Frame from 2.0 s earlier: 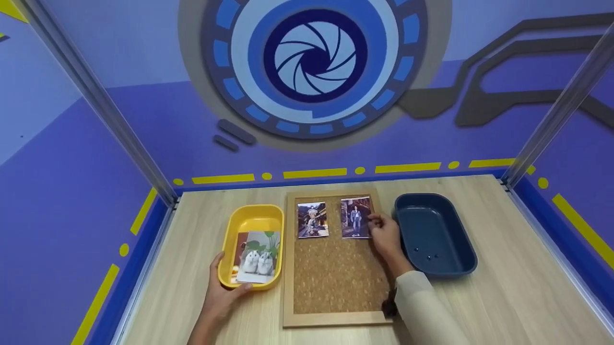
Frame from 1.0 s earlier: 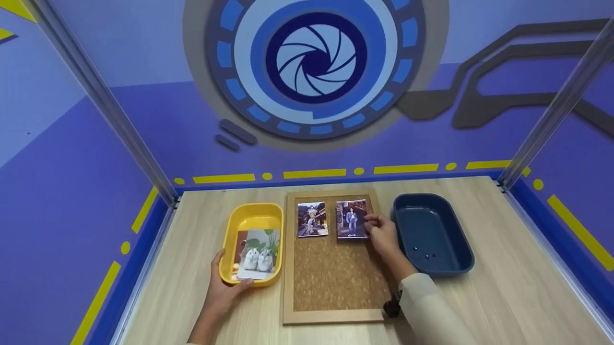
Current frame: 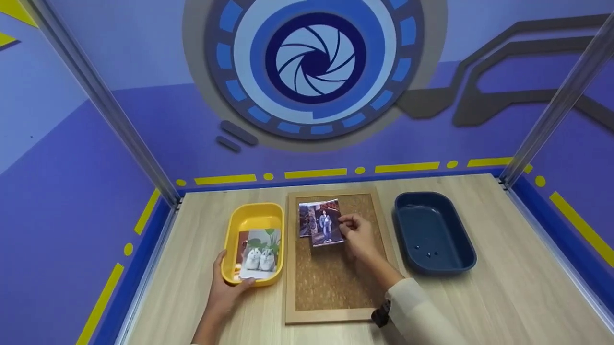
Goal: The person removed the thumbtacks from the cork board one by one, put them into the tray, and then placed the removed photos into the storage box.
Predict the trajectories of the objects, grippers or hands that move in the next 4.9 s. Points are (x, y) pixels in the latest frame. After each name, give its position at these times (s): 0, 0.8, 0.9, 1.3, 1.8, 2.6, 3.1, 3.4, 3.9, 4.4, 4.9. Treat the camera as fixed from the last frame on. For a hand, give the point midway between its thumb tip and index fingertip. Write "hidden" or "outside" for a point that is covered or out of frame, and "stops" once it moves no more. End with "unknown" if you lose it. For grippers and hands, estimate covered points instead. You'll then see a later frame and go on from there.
photo of a person in blue: (325, 223) (308, 231) (307, 231) (303, 228) (291, 230) (264, 245) (254, 255) stops
right hand: (344, 227) (326, 234) (325, 234) (320, 231) (308, 234) (278, 248) (269, 255) (270, 258) (275, 252) (294, 241) (321, 239)

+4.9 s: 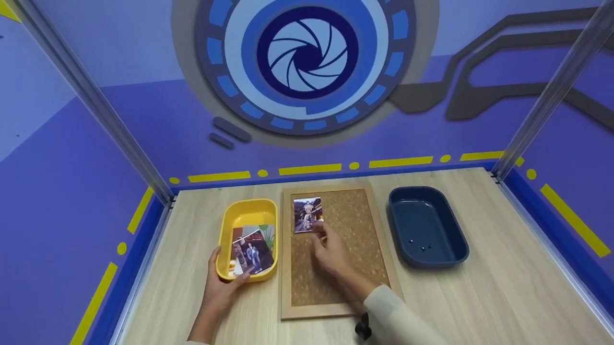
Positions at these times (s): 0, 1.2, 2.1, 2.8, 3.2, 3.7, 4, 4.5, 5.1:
left hand: (237, 261) (231, 259) (270, 245) (318, 253) (302, 239) (303, 232) stops
right hand: (316, 234) (355, 233) (358, 234) (357, 235) (353, 237) (349, 236) (341, 232) (333, 228) (326, 226)

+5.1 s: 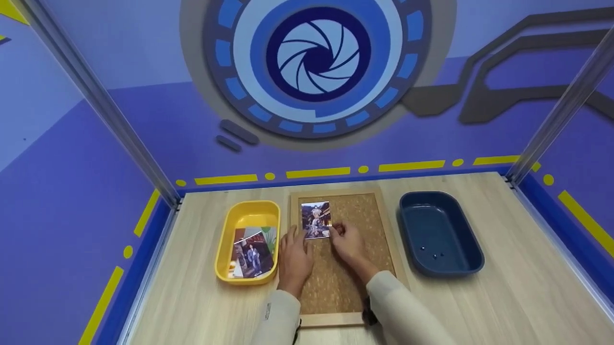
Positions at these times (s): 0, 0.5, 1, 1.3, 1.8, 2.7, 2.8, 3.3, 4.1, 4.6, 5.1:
right hand: (335, 232) (334, 230) (330, 229) (329, 228) (327, 226) (325, 219) (324, 219) (324, 217) (321, 214) stops

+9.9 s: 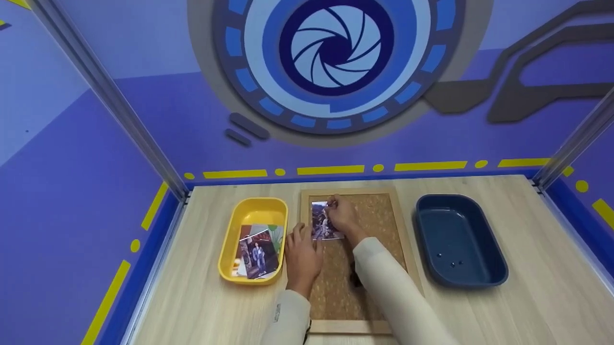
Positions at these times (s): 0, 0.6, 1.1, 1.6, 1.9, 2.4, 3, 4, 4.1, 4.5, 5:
small metal thumbtack: (328, 203) (328, 204) (327, 207) (328, 210) (330, 211) (332, 218) (333, 237) (336, 267) (338, 267) (346, 263) (358, 256)
right hand: (331, 210) (331, 212) (331, 212) (333, 213) (336, 214) (337, 223) (338, 242) (341, 271) (343, 271) (349, 268) (362, 262)

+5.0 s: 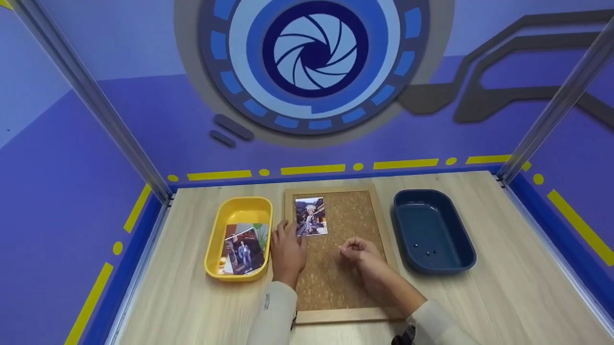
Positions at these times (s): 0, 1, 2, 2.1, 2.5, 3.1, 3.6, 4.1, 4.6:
small metal thumbtack: (341, 248) (416, 224) (429, 237) (431, 242) (433, 252) stops
right hand: (345, 254) (420, 228) (434, 242) (436, 244) (442, 252) (438, 253) (430, 232) (402, 220) (364, 235)

